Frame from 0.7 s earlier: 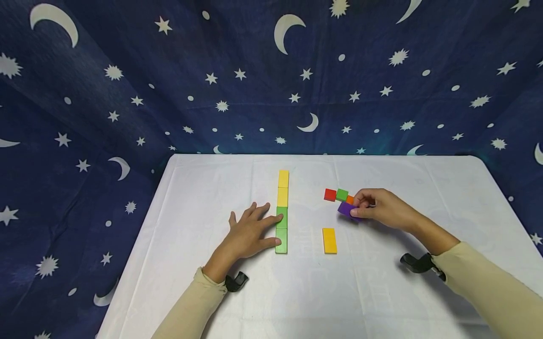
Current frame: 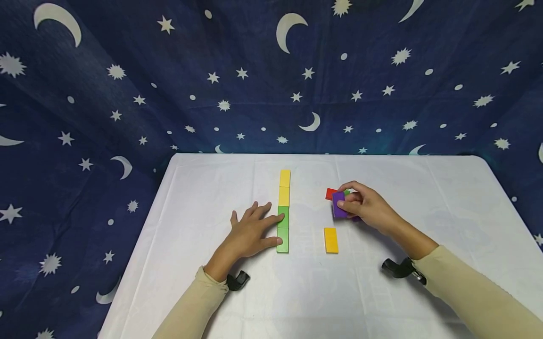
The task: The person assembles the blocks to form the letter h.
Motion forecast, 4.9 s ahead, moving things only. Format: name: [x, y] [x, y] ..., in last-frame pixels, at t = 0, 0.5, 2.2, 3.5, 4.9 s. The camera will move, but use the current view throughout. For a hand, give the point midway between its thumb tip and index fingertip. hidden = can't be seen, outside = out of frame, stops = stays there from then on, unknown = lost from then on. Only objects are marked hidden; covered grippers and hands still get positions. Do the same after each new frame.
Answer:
purple rectangular block: [339, 205] [330, 210] [328, 215] stops
right hand: [340, 198] [333, 205] [333, 214] [330, 223] [331, 224]

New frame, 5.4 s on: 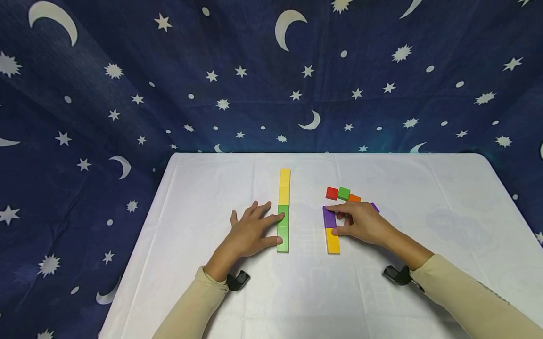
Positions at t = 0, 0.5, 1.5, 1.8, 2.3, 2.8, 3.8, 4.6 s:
purple rectangular block: [375, 207] [375, 207] [375, 207] [375, 207] [364, 214] [364, 213] [366, 213] [332, 194]
right hand: [332, 223] [332, 223] [345, 211] [362, 204] [369, 207] [369, 210] [369, 212] [335, 191]

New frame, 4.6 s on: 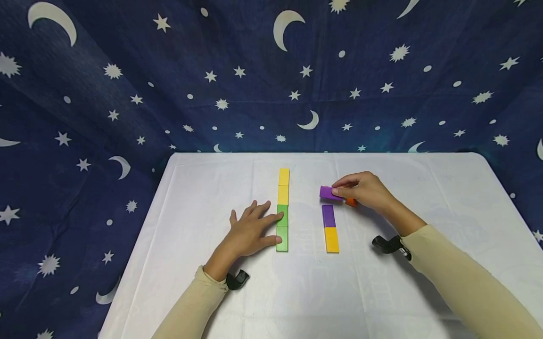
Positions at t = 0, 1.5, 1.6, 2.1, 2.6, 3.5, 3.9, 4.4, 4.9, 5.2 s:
purple rectangular block: [330, 193] [306, 189] [306, 189] [306, 190] [302, 188] stops
right hand: [334, 190] [310, 187] [311, 186] [312, 186] [308, 185] stops

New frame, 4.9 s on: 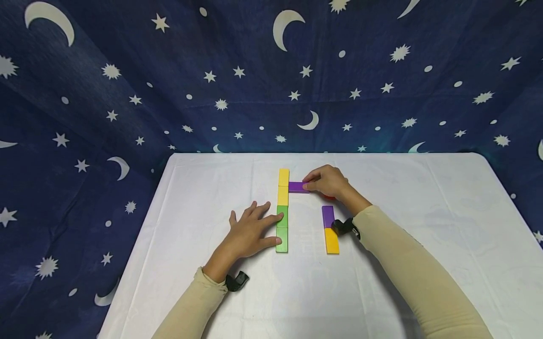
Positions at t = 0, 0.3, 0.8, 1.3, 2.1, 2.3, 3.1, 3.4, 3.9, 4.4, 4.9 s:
red square block: [329, 198] [329, 198] [329, 198] [329, 198] [331, 194] [331, 193] [320, 189] stops
right hand: [306, 185] [306, 184] [316, 179] [332, 185] [331, 194] [330, 191] [320, 187] stops

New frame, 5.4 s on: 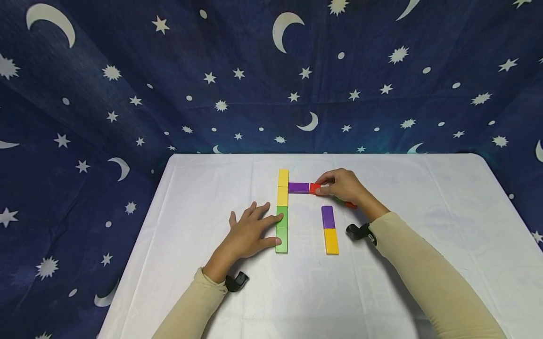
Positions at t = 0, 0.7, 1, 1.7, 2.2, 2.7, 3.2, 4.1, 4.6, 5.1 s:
right hand: [319, 188] [318, 188] [318, 188] [318, 188] [318, 188] [320, 184] [339, 184] [347, 194] stops

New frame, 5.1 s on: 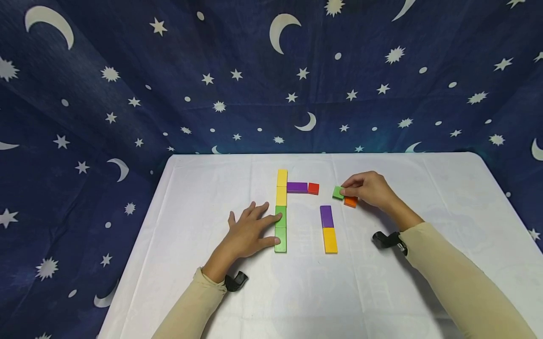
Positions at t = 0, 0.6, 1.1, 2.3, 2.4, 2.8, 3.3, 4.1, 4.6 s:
green square block: [339, 193] [328, 191] stops
right hand: [343, 191] [333, 189] [330, 190] [329, 190] [329, 190] [329, 189] [329, 189] [340, 189] [352, 197]

